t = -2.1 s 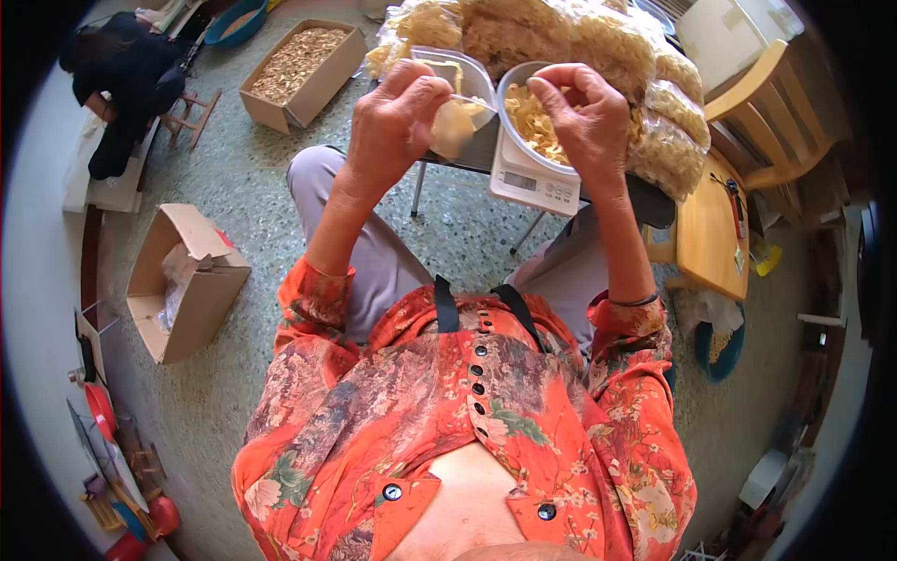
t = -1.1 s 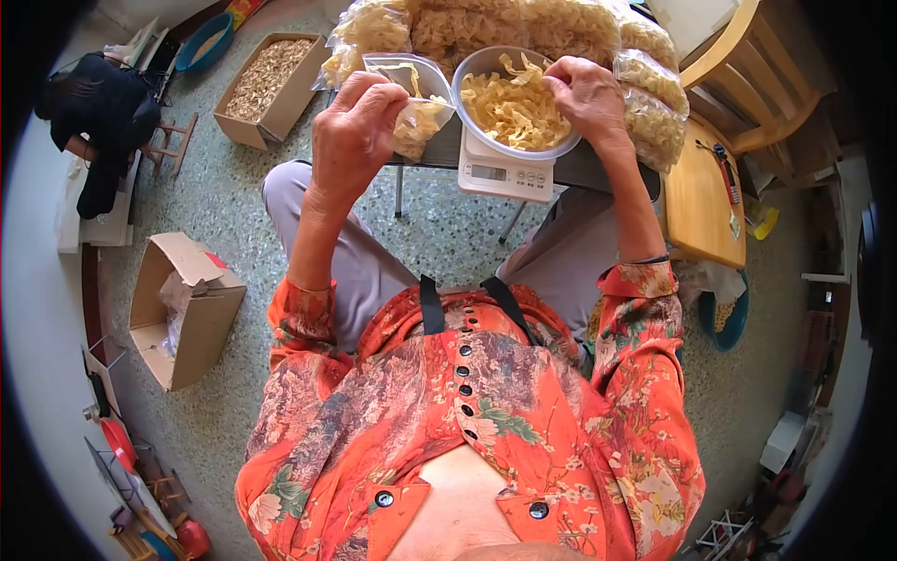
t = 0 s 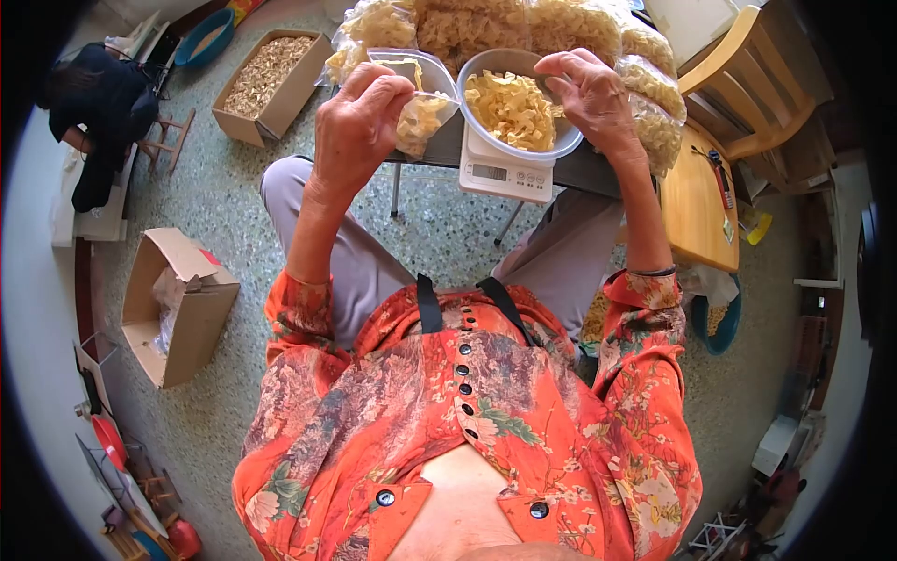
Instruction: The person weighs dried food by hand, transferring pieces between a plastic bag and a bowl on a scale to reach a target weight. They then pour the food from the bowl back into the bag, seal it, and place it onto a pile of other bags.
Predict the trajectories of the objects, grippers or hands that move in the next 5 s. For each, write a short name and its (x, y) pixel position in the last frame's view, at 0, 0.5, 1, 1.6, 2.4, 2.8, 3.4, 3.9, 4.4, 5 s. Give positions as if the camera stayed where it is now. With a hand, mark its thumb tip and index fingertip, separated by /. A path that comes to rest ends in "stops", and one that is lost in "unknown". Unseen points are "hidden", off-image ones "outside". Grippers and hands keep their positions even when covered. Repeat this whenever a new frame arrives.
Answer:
small clear zip bag of dried food: (423, 115) (423, 116) (424, 115) (425, 114) (424, 112) (419, 113) (404, 124) (410, 116) (422, 116) (418, 113)
small yellow dried food strip: hidden hidden (529, 67) (537, 55) (553, 34) (471, 21) (407, 107) hidden hidden hidden
long curly yellow dried food strip: hidden hidden hidden hidden hidden hidden hidden hidden (539, 77) (547, 56)
left hand: (409, 93)/(409, 86) (413, 95)/(410, 89) (411, 95)/(410, 87) (415, 92)/(413, 85) (416, 90)/(413, 82) (414, 94)/(409, 84) (390, 107)/(388, 100) (393, 97)/(390, 92) (405, 95)/(406, 87) (405, 95)/(407, 83)
right hand: (547, 80)/(544, 68) (530, 90)/(511, 76) (541, 67)/(539, 58) (558, 52)/(557, 53) (570, 30)/(563, 26) (490, 13)/(484, 16) (425, 74)/(406, 84) (545, 133)/(525, 117) (557, 92)/(558, 82) (581, 57)/(571, 52)

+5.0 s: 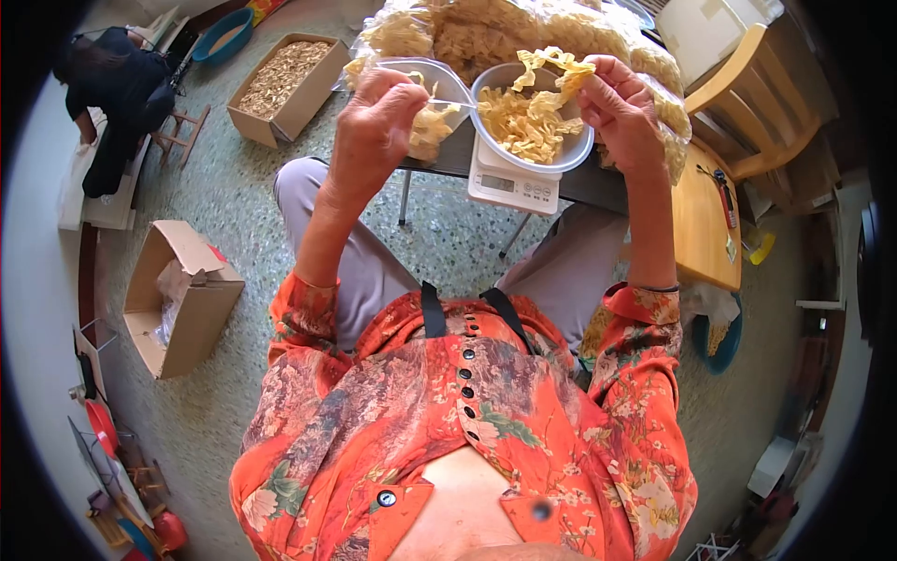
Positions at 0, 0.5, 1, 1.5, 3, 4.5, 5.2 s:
small clear zip bag of dried food: (432, 119) (428, 123) (414, 133) (424, 129) (436, 126) (408, 128) (381, 115)
long curly yellow dried food strip: (556, 70) (428, 65) hidden hidden hidden hidden hidden
left hand: (420, 102)/(423, 90) (420, 115)/(421, 107) (406, 109)/(410, 104) (409, 107)/(407, 100) (419, 104)/(421, 95) (393, 121)/(395, 105) (367, 103)/(364, 104)
right hand: (588, 72)/(580, 67) (438, 44)/(440, 47) (434, 105)/(429, 104) (544, 86)/(540, 78) (560, 63)/(563, 54) (431, 99)/(434, 91) (422, 86)/(444, 56)

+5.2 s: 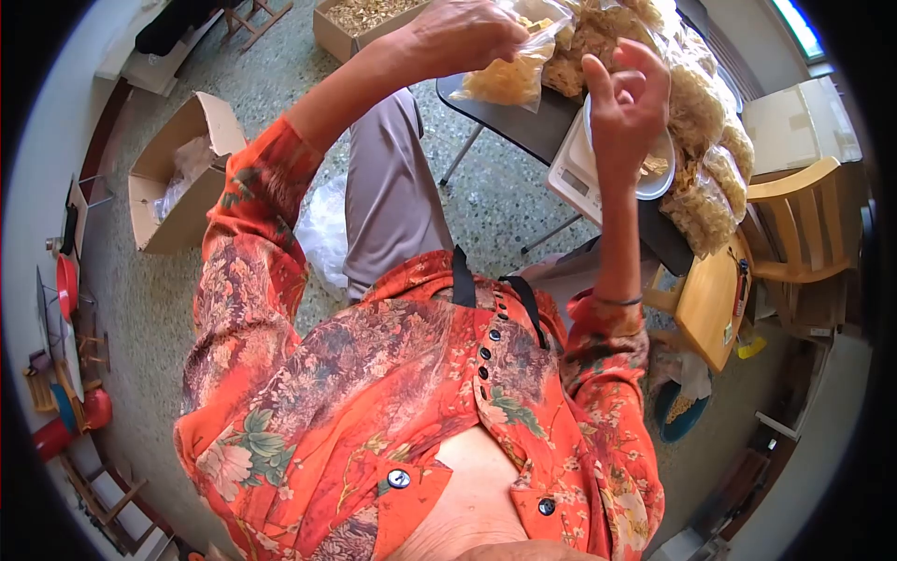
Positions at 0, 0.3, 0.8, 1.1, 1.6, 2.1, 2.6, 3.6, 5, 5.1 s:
small clear zip bag of dried food: (510, 67) (534, 63) (526, 98) (526, 99) (503, 104) (503, 137) (507, 118) (512, 115) (518, 114) (527, 105)
left hand: (502, 50)/(499, 49) (518, 41)/(521, 34) (504, 93)/(521, 74) (514, 91)/(511, 75) (508, 125)/(516, 90) (498, 129)/(512, 112) (497, 126)/(503, 117) (523, 94)/(518, 83) (534, 90)/(535, 82) (542, 79)/(546, 71)
right hand: (574, 61)/(604, 47) (584, 118)/(518, 92) (553, 120)/(509, 99) (543, 122)/(509, 104) (529, 129)/(504, 106) (538, 135)/(502, 108) (542, 141)/(504, 112) (517, 141)/(507, 111) (531, 116)/(539, 99) (535, 124)/(550, 102)

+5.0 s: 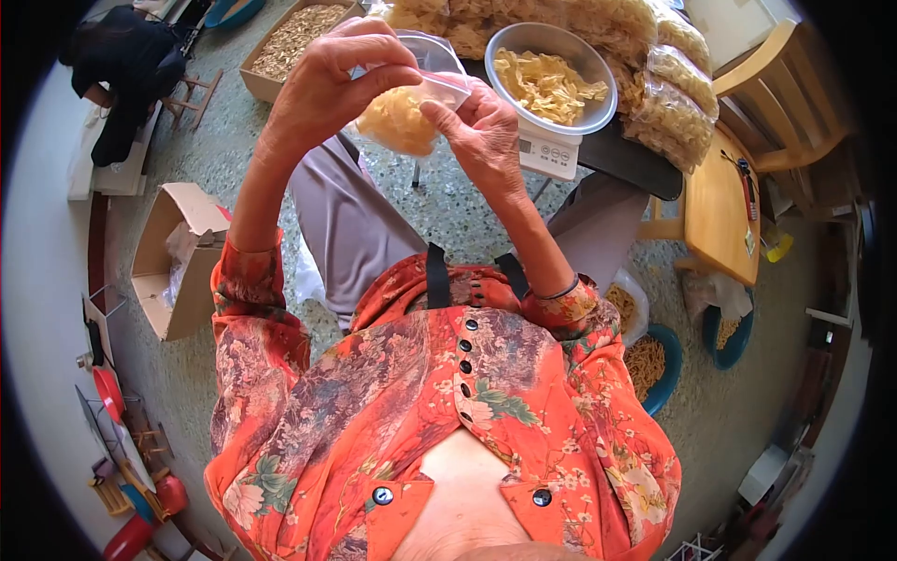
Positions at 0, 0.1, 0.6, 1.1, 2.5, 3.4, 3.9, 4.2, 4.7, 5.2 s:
small clear zip bag of dried food: (406, 109) (411, 96) (439, 79) (437, 70) (439, 74) (454, 73) (448, 78) (439, 79) (444, 65) (448, 66)
long twisted yellow dried food strip: hidden hidden hidden hidden (529, 61) outside hidden hidden hidden hidden
left hand: (406, 80)/(405, 72) (408, 66)/(409, 56) (431, 66)/(429, 59) (434, 46)/(437, 41) (437, 38)/(431, 30) (442, 41)/(446, 31) (441, 51)/(439, 42) (431, 47)/(425, 39) stops
right hand: (422, 104)/(428, 82) (431, 109)/(443, 80) (601, 85)/(596, 76) (566, 79)/(559, 73) (546, 63)/(538, 46) outside (476, 42)/(456, 41) (468, 51)/(460, 53) (571, 59)/(554, 37) (570, 54)/(566, 47)

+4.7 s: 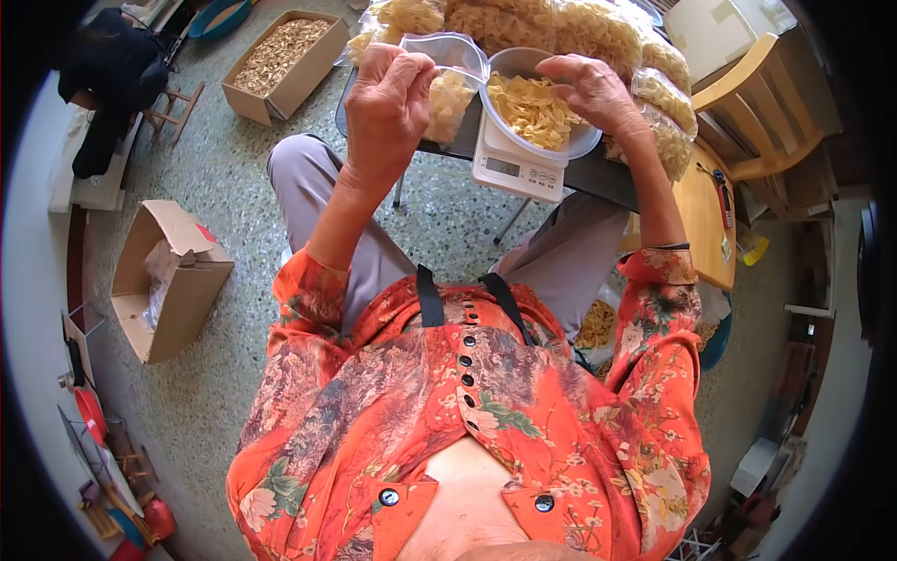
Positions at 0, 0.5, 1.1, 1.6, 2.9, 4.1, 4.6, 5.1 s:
small clear zip bag of dried food: (447, 95) (450, 96) (457, 96) (457, 92) (420, 114) (427, 102) (435, 98) (441, 102)
looped yellow dried food strip: hidden (543, 81) (575, 45) (516, 4) (417, 82) hidden hidden hidden
left hand: (431, 72)/(429, 65) (430, 76)/(429, 65) (452, 74)/(449, 65) (452, 74)/(450, 65) (407, 90)/(401, 68) (413, 113)/(423, 75) (425, 116)/(445, 79) (442, 121)/(450, 89)
right hand: (559, 87)/(544, 66) (559, 83)/(556, 76) (586, 53)/(587, 46) outside (459, 107)/(440, 101) (446, 91)/(436, 74) (458, 78)/(449, 64) (454, 79)/(448, 69)

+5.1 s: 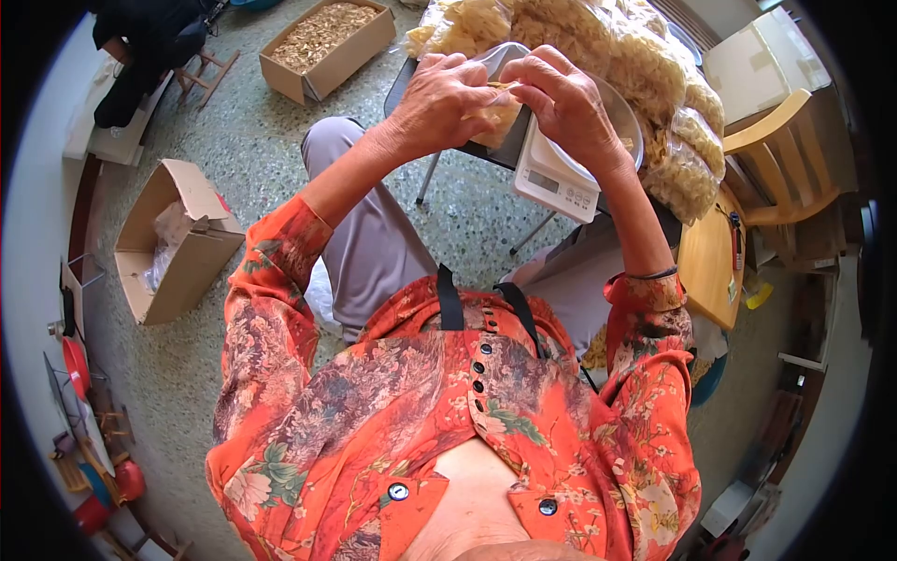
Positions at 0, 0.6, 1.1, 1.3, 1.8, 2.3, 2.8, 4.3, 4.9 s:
small clear zip bag of dried food: (496, 109) (497, 110) (494, 105) (494, 105) (486, 110) (471, 101) (477, 97) (498, 93) (506, 96)
curled yellow dried food strip: hidden hidden hidden hidden hidden hidden hidden (535, 85) (583, 69)
left hand: (492, 127)/(505, 97) (486, 138)/(495, 109) (475, 107)/(502, 84) (469, 92)/(481, 83) (476, 89)/(477, 81) (481, 81)/(476, 80) (452, 56)/(457, 55) (491, 64)/(492, 52) (500, 72)/(503, 61)
right hand: (514, 89)/(512, 79) (510, 80)/(509, 71) (533, 78)/(534, 72) (533, 78)/(534, 72) (498, 117)/(483, 91) (471, 147)/(477, 111) (504, 100)/(498, 88) (555, 102)/(559, 98) (592, 83)/(591, 80)

